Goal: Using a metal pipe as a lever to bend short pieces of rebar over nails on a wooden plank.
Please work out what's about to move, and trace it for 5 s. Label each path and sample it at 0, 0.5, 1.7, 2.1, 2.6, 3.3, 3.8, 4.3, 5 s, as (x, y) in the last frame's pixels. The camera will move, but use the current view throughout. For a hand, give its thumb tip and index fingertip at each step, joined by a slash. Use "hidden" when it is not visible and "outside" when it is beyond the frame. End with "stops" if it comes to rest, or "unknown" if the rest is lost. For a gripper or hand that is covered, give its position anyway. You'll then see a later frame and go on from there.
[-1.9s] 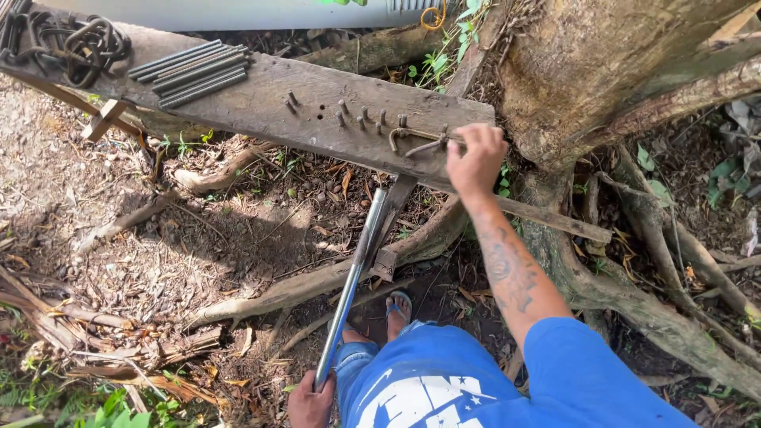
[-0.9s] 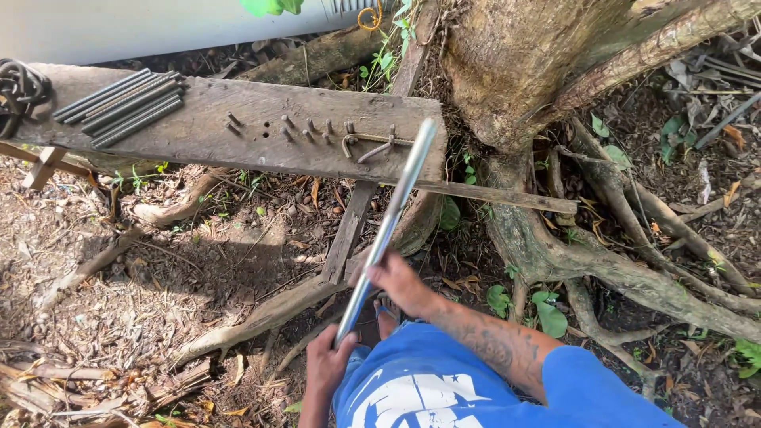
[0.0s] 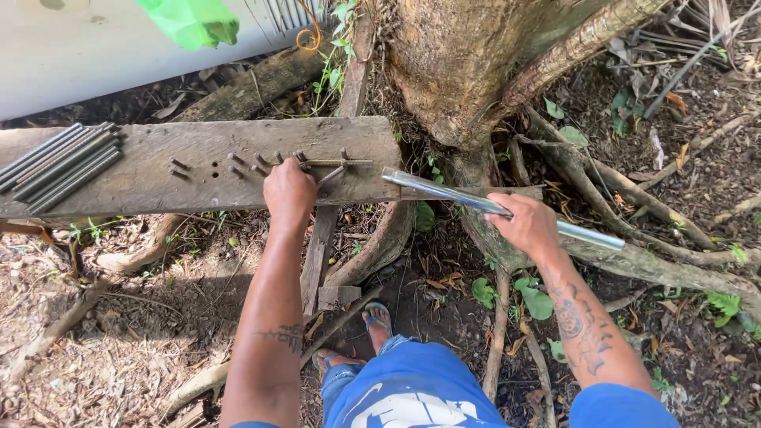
shiny metal pipe: (502, 209) (506, 176) (479, 179) (478, 182) (471, 178) (485, 168) (488, 163) (476, 176) (447, 176)
left hand: (300, 172)/(297, 177) (304, 174)/(299, 174) (312, 173)/(303, 170) (311, 171)/(303, 169) (302, 200)/(294, 190) outside (271, 376)/(268, 368) (490, 245)/(490, 236) (563, 221)/(574, 192)
right hand: (487, 219)/(490, 200) (490, 185)/(490, 164) (468, 189)/(467, 167) (478, 193)/(478, 173) (542, 206)/(554, 204) (566, 201)/(577, 202) (564, 196)/(578, 198) (558, 205)/(569, 204) (614, 172)/(592, 166)

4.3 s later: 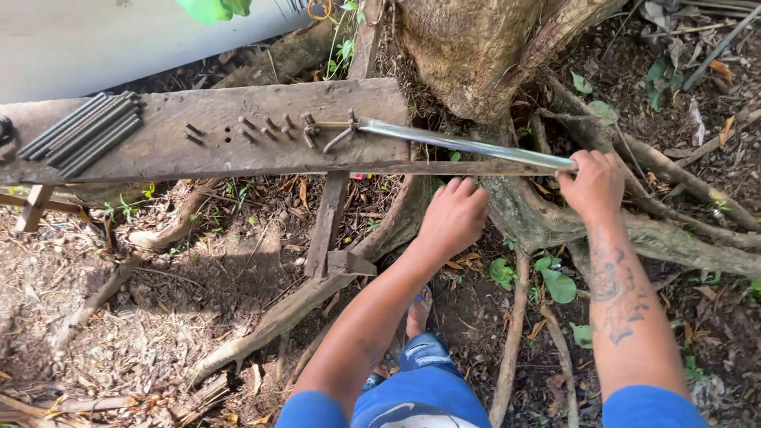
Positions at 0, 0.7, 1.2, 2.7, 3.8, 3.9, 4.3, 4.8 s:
shiny metal pipe: (476, 147) (443, 145) (434, 146) (444, 151) (440, 164) (430, 172) (388, 196) (327, 213)
bent rebar piece: (333, 125) (333, 125) (333, 125) (339, 82) (320, 90) (311, 94) (291, 99) (316, 96)
left hand: (482, 209)/(483, 199) (561, 186)/(573, 155) (583, 179)/(582, 162) (525, 220)/(522, 217) (523, 287)/(524, 279) (510, 299)/(500, 292) (423, 352)/(423, 342) (271, 367)/(272, 353)
right hand: (561, 173)/(572, 171) (614, 131)/(594, 128) (503, 168)/(508, 154) (490, 222)/(501, 214) (475, 233)/(486, 233) (462, 248)/(470, 242) (401, 286)/(400, 280) (296, 287)/(303, 280)

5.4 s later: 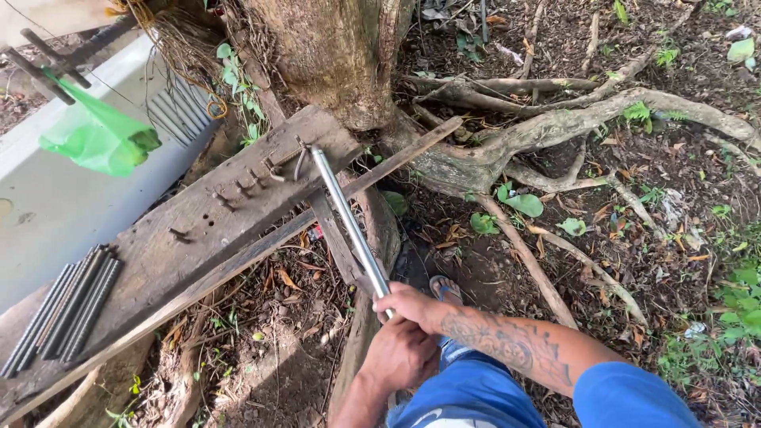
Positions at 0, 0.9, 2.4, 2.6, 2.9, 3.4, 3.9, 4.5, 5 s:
shiny metal pipe: (352, 231) (359, 222) hidden hidden hidden (322, 290) (341, 271) (350, 280) (338, 320)
bent rebar piece: (289, 155) (298, 150) hidden hidden hidden (305, 185) stops
left hand: (437, 356)/(426, 352) (439, 322)/(430, 334) unknown
right hand: (377, 306)/(377, 302) (369, 292)/(372, 290) unknown

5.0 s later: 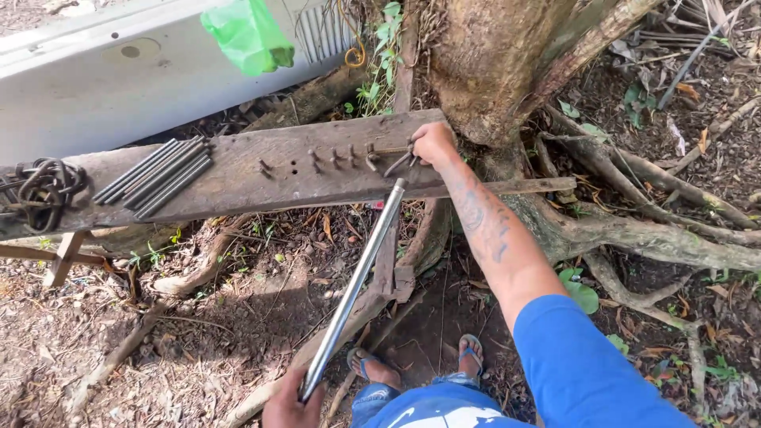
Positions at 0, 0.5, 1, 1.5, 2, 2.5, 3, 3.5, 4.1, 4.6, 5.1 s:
shiny metal pipe: (356, 287) (342, 258) (347, 257) (348, 272) (341, 259) (344, 247) (346, 242) (344, 254) (353, 263) (354, 249) (333, 233)
bent rebar piece: (395, 151) (391, 147) (390, 148) (384, 146) (381, 146) (385, 144) (408, 133) (396, 139) (416, 137) (413, 145) (385, 153)
left hand: (323, 387)/(307, 373) (326, 361)/(318, 346) (331, 357)/(323, 342) (330, 371)/(322, 355) (334, 356)/(331, 344) (337, 336)/(333, 321) (337, 328)/(329, 327) (347, 340)/(344, 338) (364, 349)/(355, 350) (361, 334)/(346, 332) (318, 296)/(306, 290)
right hand: (415, 149)/(410, 139) (415, 153)/(412, 145) (401, 141)/(408, 133) (388, 147)/(384, 145) (384, 149)/(384, 143) (386, 148)/(383, 141) (392, 139)/(391, 135) (390, 141)/(384, 142) (417, 146)/(413, 131) (411, 159)/(410, 152) (392, 164)/(391, 148)

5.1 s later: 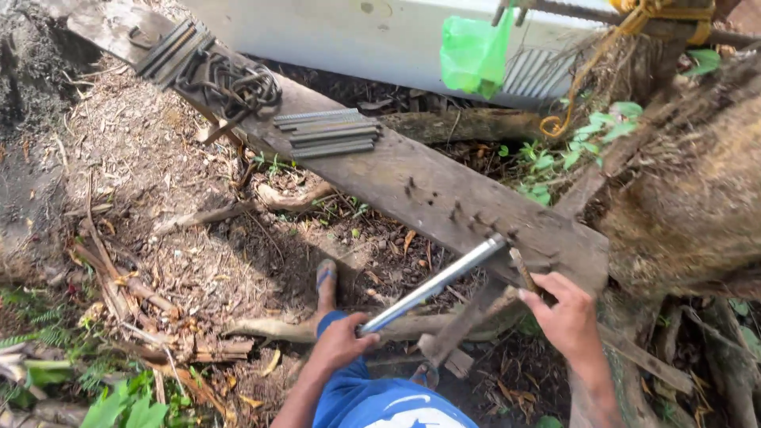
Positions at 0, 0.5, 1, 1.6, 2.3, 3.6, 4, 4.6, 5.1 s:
shiny metal pipe: (422, 291) (346, 281) (271, 247) (277, 240) (303, 254) (370, 287) (411, 281) outside outside
bent rebar piece: (524, 272) (319, 161) (277, 116) (272, 119) (272, 119) hidden hidden hidden hidden
straight rebar piece: hidden hidden hidden (361, 171) (350, 173) (521, 258) (531, 268) (523, 264) (533, 279)
left hand: (375, 338)/(368, 321) (332, 291)/(330, 283) (268, 256)/(267, 249) (256, 251)/(252, 249) (258, 281)/(258, 273) (323, 319)/(318, 312) (357, 310)/(352, 303) (523, 266)/(533, 260) (512, 271)/(518, 266)
right hand: (526, 291)/(535, 274) (318, 165)/(320, 156) (285, 129)/(287, 112) (397, 166)/(399, 155) (387, 171)/(390, 166) (568, 290)/(569, 278) (545, 299)/(546, 296) (579, 415)/(574, 408) (568, 427)/outside

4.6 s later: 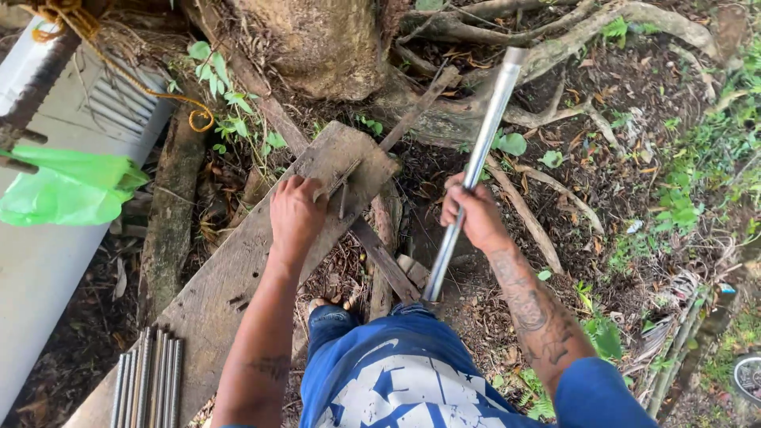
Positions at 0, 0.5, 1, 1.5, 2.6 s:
shiny metal pipe: (473, 175) (481, 183) (473, 116) (458, 98) (449, 117)
straight rebar piece: (321, 194) (338, 180) (342, 177) (343, 179) (341, 185)
left hand: (323, 194)/(318, 183) (327, 197)/(323, 191) (330, 195)/(327, 186) (330, 196)/(331, 186) (335, 199)/(335, 193)
right hand: (453, 189)/(448, 191) (461, 185)/(469, 185) (448, 140)/(445, 128) (444, 122)/(432, 110) (433, 137)/(424, 129)

